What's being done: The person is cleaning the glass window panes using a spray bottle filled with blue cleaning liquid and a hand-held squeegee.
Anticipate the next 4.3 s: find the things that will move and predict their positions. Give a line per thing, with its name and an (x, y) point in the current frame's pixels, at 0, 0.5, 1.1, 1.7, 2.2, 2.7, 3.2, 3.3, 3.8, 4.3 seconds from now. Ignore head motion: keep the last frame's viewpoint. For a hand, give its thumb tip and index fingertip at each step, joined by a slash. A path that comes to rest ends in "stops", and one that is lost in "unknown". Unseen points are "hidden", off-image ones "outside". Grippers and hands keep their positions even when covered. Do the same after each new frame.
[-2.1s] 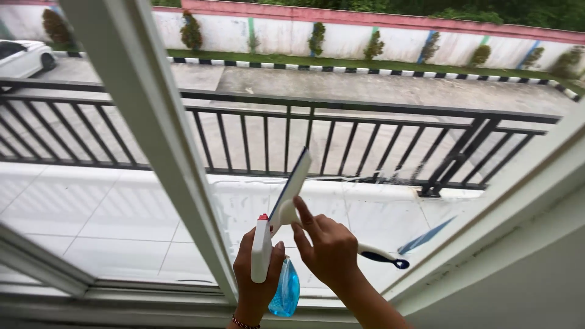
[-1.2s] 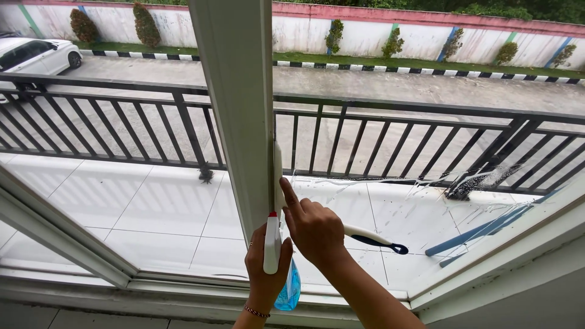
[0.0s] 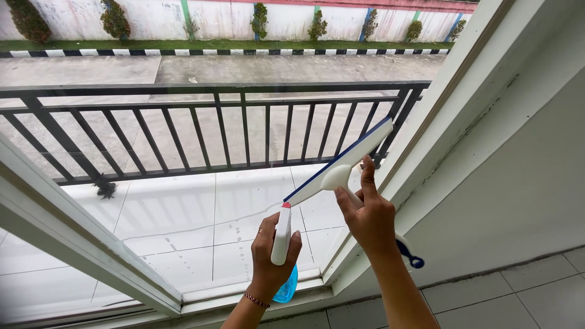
spray bottle with blue liquid: (283, 254) (289, 276) (227, 307) (140, 321) (190, 305) (267, 273) (288, 275) (288, 277) (277, 310) (197, 323)
white and blue squeegee: (342, 180) (337, 221) (255, 254) (142, 260) (228, 245) (309, 233) (328, 241) (328, 245) (327, 266) (195, 285)
left hand: (297, 232)/(287, 215) (301, 269)/(292, 250) (233, 290)/(219, 272) (148, 296)/(128, 281) (199, 284)/(187, 269) (278, 260)/(269, 243) (297, 271)/(292, 256) (297, 273)/(292, 259) (284, 300)/(280, 289) (199, 306)/(188, 298)
right hand: (339, 190)/(372, 158) (338, 230)/(371, 214) (260, 268)/(273, 233) (147, 262)/(134, 238) (237, 250)/(235, 222) (313, 242)/(329, 215) (328, 248)/(355, 235) (326, 251)/(353, 241) (325, 274)/(350, 260) (193, 286)/(182, 270)

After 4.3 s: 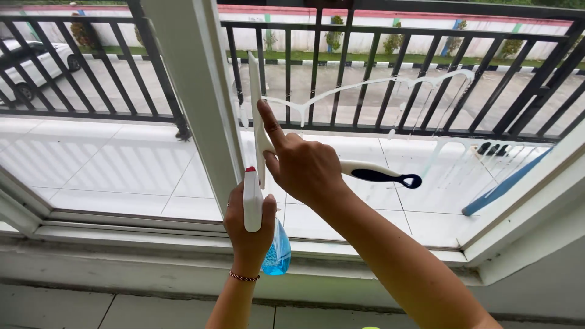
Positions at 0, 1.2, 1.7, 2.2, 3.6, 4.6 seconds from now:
spray bottle with blue liquid: (263, 222) (272, 202) (367, 198) (424, 218) (251, 270) (344, 251)
white and blue squeegee: (272, 146) (295, 139) (440, 131) (522, 164) (271, 203) (415, 205)
left hand: (270, 195)/(256, 180) (281, 182)/(267, 161) (386, 178)/(376, 159) (441, 206)/(437, 184) (257, 250)/(242, 233) (355, 235)/(344, 215)
right hand: (268, 152)/(260, 103) (297, 145)/(301, 92) (437, 141)/(485, 83) (525, 168)/outside (270, 205)/(268, 173) (415, 213)/(437, 178)

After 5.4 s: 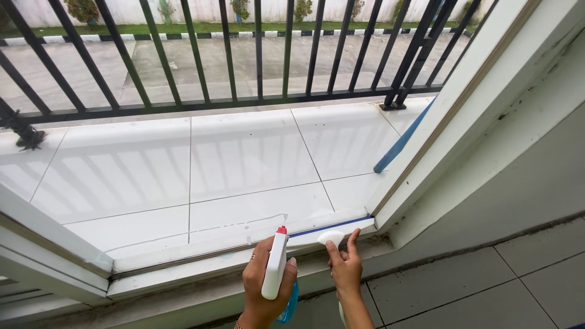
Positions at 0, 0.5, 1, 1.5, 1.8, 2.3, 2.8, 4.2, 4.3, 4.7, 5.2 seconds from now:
spray bottle with blue liquid: (279, 274) outside outside (119, 310) (196, 275) (267, 260) (250, 266) hidden hidden hidden hidden
white and blue squeegee: (332, 239) (147, 263) (92, 260) (193, 245) (277, 231) (317, 231) (309, 232) hidden hidden hidden hidden
left hand: (291, 261)/(282, 238) (114, 304)/(81, 288) (61, 301)/(23, 287) (134, 286)/(107, 267) (212, 260)/(197, 236) (281, 250)/(275, 229) (264, 252)/(253, 227) unknown
right hand: (328, 242)/(358, 230) (145, 274)/(158, 275) (91, 265)/(108, 268) (192, 253)/(208, 256) (272, 241)/(295, 220) (310, 236)/(333, 229) (305, 240)/(308, 239) unknown

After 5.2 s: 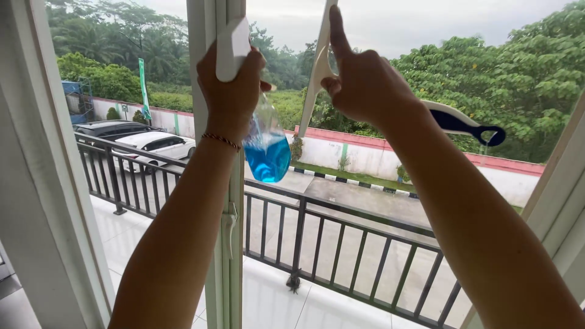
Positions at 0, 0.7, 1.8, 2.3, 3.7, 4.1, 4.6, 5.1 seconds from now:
spray bottle with blue liquid: (256, 114) (360, 89) (323, 208) (268, 208) (214, 309) outside outside (251, 327)
white and blue squeegee: (329, 75) (447, 73) (449, 190) (424, 209) (324, 276) (283, 294) (355, 323) (343, 289)
left hand: (256, 52)/(254, 35) (385, 51)/(395, 25) (346, 199)/(353, 169) (276, 187)/(274, 172) (227, 288)/(228, 279) outside outside (265, 310)/(270, 288)
right hand: (328, 83)/(340, 5) (446, 81)/(494, 0) (450, 201)/(496, 136) (424, 216)/(453, 163) (322, 284)/(341, 239) (281, 303)/(292, 258) outside/(370, 293) (340, 298)/(356, 262)

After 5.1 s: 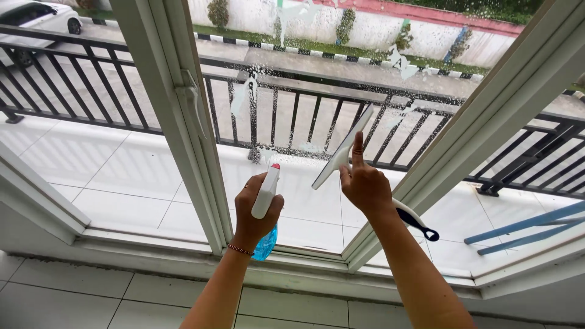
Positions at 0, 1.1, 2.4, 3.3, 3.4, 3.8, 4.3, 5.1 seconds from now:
spray bottle with blue liquid: (266, 215) (230, 165) (291, 83) (301, 71) (304, 65) (343, 45) (361, 44) (378, 70)
white and blue squeegee: (346, 162) (294, 68) outside outside outside outside outside outside
left hand: (276, 197)/(275, 177) (241, 144)/(233, 122) (298, 38)/(295, 13) (304, 39)/(301, 11) (312, 29)/(310, 3) outside outside (408, 24)/(406, 14)
right hand: (343, 170)/(357, 134) (293, 75)/(294, 36) outside outside outside outside outside outside

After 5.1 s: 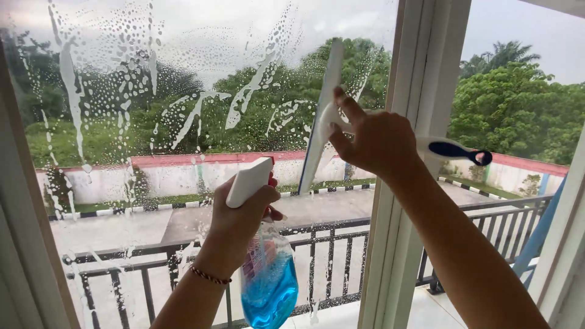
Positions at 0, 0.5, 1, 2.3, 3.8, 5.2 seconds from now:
spray bottle with blue liquid: (263, 249) (262, 273) (198, 301) outside outside outside
white and blue squeegee: (331, 126) (341, 182) (275, 153) (268, 258) (338, 238) outside
left hand: (278, 192)/(274, 181) (271, 222)/(272, 201) (207, 244)/(208, 218) (140, 326)/(140, 315) outside/(253, 305) outside
right hand: (336, 125)/(338, 93) (340, 190)/(342, 154) (273, 159)/(272, 118) (265, 270)/(275, 231) (332, 245)/(346, 206) outside

